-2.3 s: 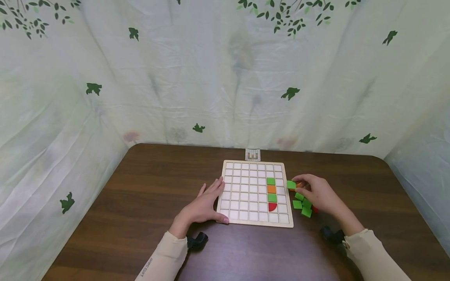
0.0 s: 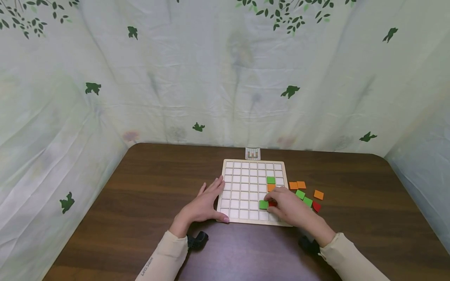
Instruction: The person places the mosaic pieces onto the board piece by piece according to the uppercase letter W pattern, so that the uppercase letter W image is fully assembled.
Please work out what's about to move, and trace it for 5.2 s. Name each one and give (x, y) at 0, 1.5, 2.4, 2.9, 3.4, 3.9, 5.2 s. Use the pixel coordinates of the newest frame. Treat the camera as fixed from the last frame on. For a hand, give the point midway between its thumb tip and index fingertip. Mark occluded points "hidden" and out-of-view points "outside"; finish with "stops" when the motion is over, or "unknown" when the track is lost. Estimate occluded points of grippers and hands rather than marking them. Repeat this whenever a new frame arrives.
orange square tile: (319, 195) (319, 195) (319, 195) (319, 194) (318, 195) (318, 194) (298, 191)
right hand: (259, 206) (278, 194) (303, 192) (310, 193) (312, 195) (312, 196) (291, 192)

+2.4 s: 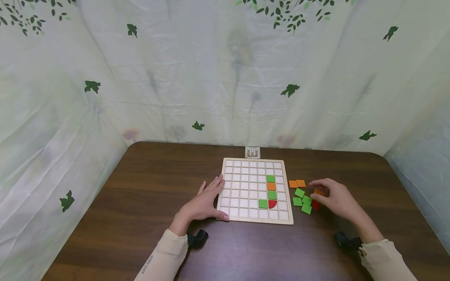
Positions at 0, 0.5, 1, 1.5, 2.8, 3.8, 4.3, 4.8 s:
orange square tile: (319, 192) (318, 193) (318, 193) (318, 193) (297, 189) (275, 195) (265, 199) (258, 201)
right hand: (303, 191) (310, 192) (312, 194) (312, 195) (291, 191) (269, 197) (258, 200) (252, 203)

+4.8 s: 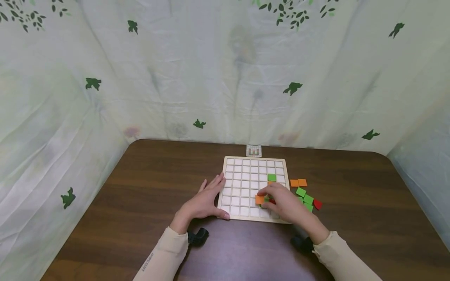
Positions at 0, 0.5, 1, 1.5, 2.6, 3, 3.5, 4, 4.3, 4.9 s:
right hand: (253, 202) (250, 203) (248, 203) (248, 202) (278, 192) (287, 189) (292, 188) (294, 192) stops

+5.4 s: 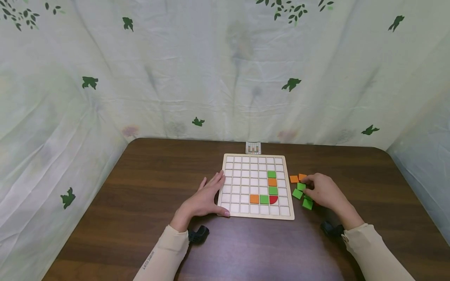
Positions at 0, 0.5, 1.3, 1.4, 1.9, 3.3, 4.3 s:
green square tile: (301, 187) (301, 186) (292, 183) (290, 183) (281, 184) (260, 188) (254, 189)
right hand: (295, 188) (295, 188) (285, 185) (283, 185) (275, 186) (253, 189) (247, 189)

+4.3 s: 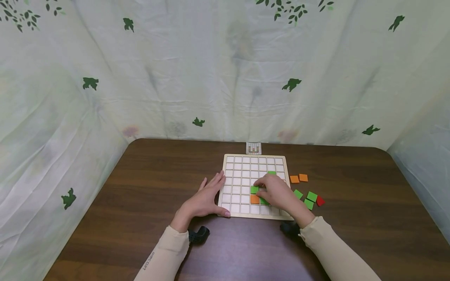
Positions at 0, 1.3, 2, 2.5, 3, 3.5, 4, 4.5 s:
right hand: (248, 189) (275, 178) (291, 173) (294, 173) (296, 177) (297, 178) (296, 178) (293, 176)

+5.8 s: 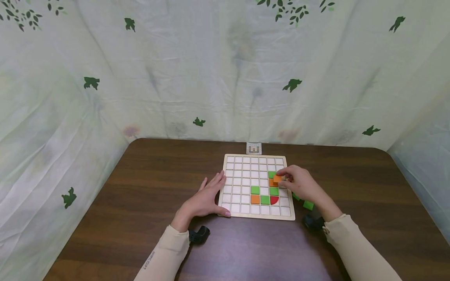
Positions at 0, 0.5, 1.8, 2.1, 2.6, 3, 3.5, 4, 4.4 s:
orange square tile: (277, 179) (269, 180) (256, 181) stops
right hand: (270, 180) (262, 181) (248, 181) (247, 181) (248, 180) (260, 177) (276, 179) (286, 185) (289, 189)

